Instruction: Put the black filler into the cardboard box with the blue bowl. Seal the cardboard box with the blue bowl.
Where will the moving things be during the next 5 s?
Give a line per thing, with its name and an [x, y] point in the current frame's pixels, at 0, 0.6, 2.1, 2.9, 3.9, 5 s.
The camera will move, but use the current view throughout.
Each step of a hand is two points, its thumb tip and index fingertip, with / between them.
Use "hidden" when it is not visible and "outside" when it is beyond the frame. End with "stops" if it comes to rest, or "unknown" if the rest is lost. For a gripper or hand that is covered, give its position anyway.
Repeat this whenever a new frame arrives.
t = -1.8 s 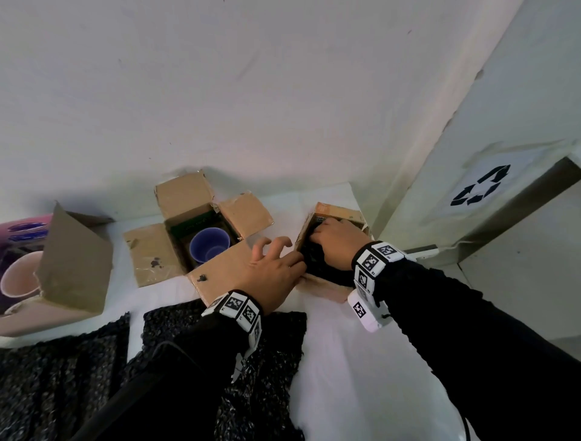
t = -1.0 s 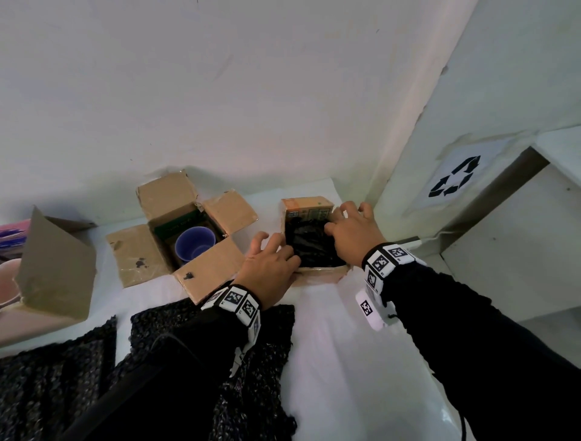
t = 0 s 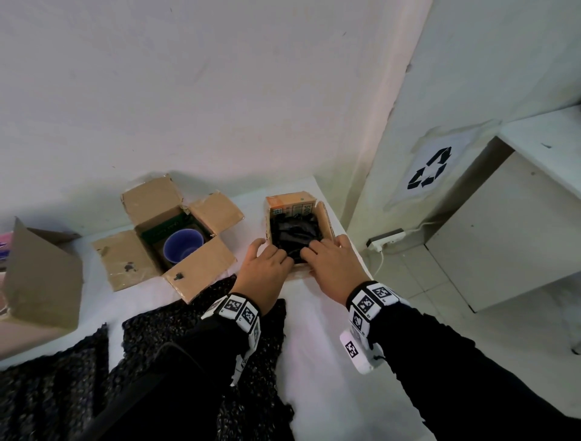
small cardboard box with lid: [297, 234] [303, 257] [310, 246] [308, 247] [309, 255] [311, 251]
crumpled black filler: [295, 232] [296, 260] [307, 245] [307, 250] [307, 250] hidden
left hand: [273, 277]/[283, 272] [266, 273]/[268, 259] [286, 281]/[282, 276] [289, 283]/[284, 255] [289, 279]/[277, 241] [290, 285]/[289, 264]
right hand: [321, 268]/[311, 266] [301, 240]/[291, 230] [304, 294]/[313, 279] [331, 213]/[341, 211] [313, 228]/[314, 226] [313, 287]/[331, 267]

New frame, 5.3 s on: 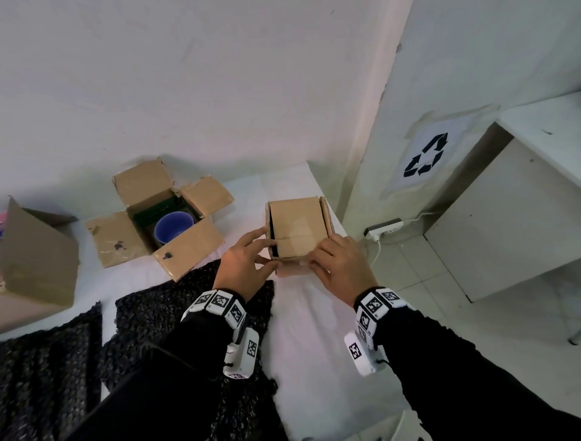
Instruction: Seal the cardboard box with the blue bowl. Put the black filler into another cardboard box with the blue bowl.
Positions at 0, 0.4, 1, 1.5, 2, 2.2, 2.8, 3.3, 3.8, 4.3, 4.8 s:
small cardboard box with lid: [299, 233] [299, 231] [298, 226] [300, 220] [307, 221] stops
four-flap cardboard box with blue bowl: [164, 224] [164, 224] [164, 224] [164, 224] [164, 224] [164, 224] [164, 224] [164, 224] [164, 224] [182, 220] [188, 223]
black bubble wrap sheet: hidden hidden hidden [228, 365] [195, 379] [188, 380] [214, 368] [176, 319] [151, 221] [170, 206] [181, 210]
left hand: [277, 266]/[276, 246] [279, 265]/[277, 247] [281, 257]/[278, 239] [255, 279]/[256, 254] [181, 380]/[177, 341] [177, 408]/[173, 332] [192, 370]/[192, 359] [142, 293]/[139, 277] [136, 226]/[131, 219] [161, 217]/[159, 204] [169, 214]/[170, 210]
right hand: [311, 263]/[315, 260] [304, 261]/[324, 251] [305, 255]/[315, 238] [307, 256]/[299, 253] [195, 399]/[205, 356] [202, 353]/[206, 345] [244, 317]/[250, 297] [224, 258]/[220, 244] [190, 220]/[183, 209] [186, 189]/[186, 184] [203, 206]/[207, 208]

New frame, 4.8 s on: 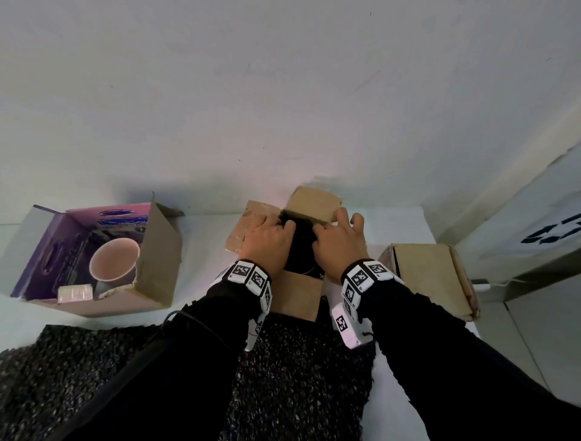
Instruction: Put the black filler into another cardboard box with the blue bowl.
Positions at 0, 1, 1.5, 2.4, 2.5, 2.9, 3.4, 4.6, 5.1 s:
four-flap cardboard box with blue bowl: [300, 253] [300, 249] [299, 249] [298, 253] [291, 254] [284, 253] stops
black bubble wrap sheet: [300, 240] [299, 234] [299, 227] [286, 241] [286, 241] [286, 241] [286, 241] hidden hidden
black bubble wrap sheet: [301, 382] [301, 382] [301, 382] [301, 382] [301, 382] [293, 392] [300, 374] [302, 244] [292, 237]
left hand: [285, 240]/[285, 235] [283, 235]/[292, 221] [281, 232]/[279, 228] [279, 301]/[276, 272] [274, 327]/[274, 288] [256, 400]/[268, 362] [254, 368]/[264, 345] [267, 259]/[270, 253] [270, 270]/[276, 250]
right hand: [321, 239]/[320, 241] [315, 228]/[311, 230] [329, 236]/[319, 232] [307, 302]/[306, 297] [303, 325]/[306, 323] [284, 429]/[295, 404] [333, 362]/[316, 347] [330, 259]/[324, 241] [313, 258]/[289, 254]

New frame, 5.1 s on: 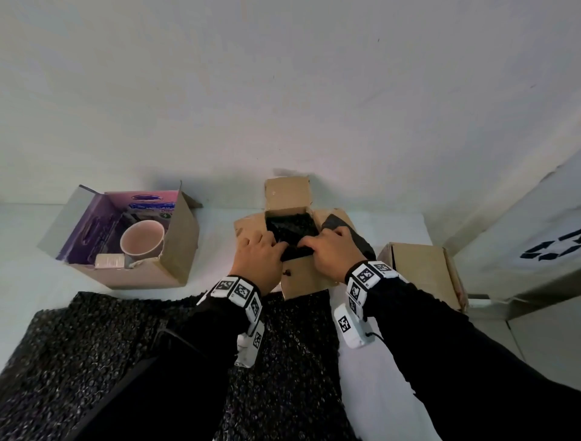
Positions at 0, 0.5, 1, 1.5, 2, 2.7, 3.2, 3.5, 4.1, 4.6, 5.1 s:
four-flap cardboard box with blue bowl: [295, 240] [304, 252] [304, 254] [306, 253] [295, 254] stops
black bubble wrap sheet: [300, 234] [302, 251] [302, 247] [307, 244] [298, 249] [300, 248] [300, 246] [296, 247] [296, 244] [295, 240] [296, 235]
left hand: [278, 256]/[285, 240] [285, 254]/[301, 243] [282, 265]/[289, 265] [286, 262]/[294, 257] [291, 283]/[287, 280] [290, 288]/[272, 284] [290, 280]/[282, 272] [285, 284]/[276, 282] [281, 282]/[278, 284] [289, 280]/[288, 269] [286, 245]/[285, 235]
right hand: [318, 248]/[296, 244] [311, 268]/[300, 253] [312, 266]/[296, 270] [318, 275]/[302, 267] [311, 267]/[308, 278] [308, 273]/[312, 281] [328, 269]/[320, 256] [320, 260]/[319, 262] [326, 262]/[323, 260] [308, 250]/[317, 244] [314, 232]/[311, 231]

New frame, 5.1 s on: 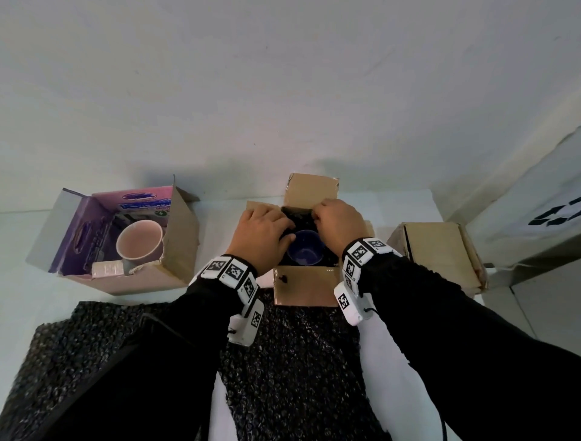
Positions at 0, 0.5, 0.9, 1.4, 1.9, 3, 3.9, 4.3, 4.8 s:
black bubble wrap sheet: [298, 373] [298, 373] [298, 373] [298, 373] [298, 373] [312, 407] [315, 297] [324, 262] [311, 221]
left hand: [294, 235]/[291, 224] [294, 235]/[289, 233] [299, 241]/[286, 235] [309, 266]/[295, 253] [292, 285]/[290, 275] [288, 384]/[306, 327] [289, 304]/[296, 290] [313, 283]/[297, 267] [289, 253]/[294, 247]
right hand: [322, 218]/[317, 218] [319, 233]/[319, 232] [322, 252]/[334, 249] [329, 244]/[325, 243] [317, 264]/[341, 272] [321, 351]/[319, 341] [314, 327]/[311, 312] [336, 275]/[327, 263] [334, 209]/[329, 203]

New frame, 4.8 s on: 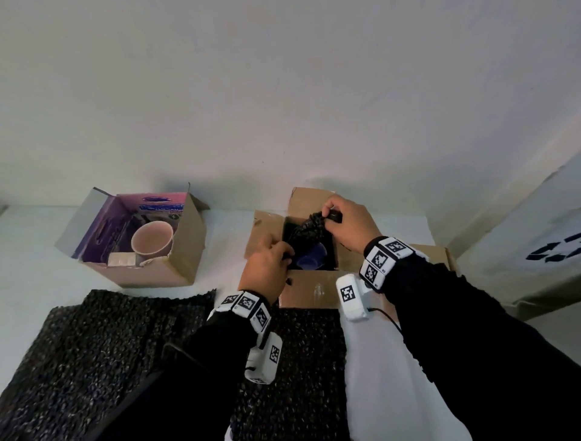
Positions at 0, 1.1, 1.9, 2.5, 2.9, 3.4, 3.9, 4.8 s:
black bubble wrap sheet: [307, 233] [293, 244] [291, 239] [295, 235] [297, 234] [291, 235] [303, 234] [303, 234]
left hand: [285, 260]/[289, 256] [298, 282]/[282, 276] [266, 279]/[276, 275] [272, 276]/[274, 277] [269, 278]/[278, 272] [274, 283]/[280, 270] [272, 284]/[283, 274] [289, 275]/[286, 269]
right hand: [328, 223]/[323, 217] [287, 238]/[296, 234] [309, 241]/[302, 233] [318, 244]/[315, 237] [320, 239]/[320, 242] [308, 237]/[306, 233] [330, 242]/[325, 232] [321, 288]/[327, 274]

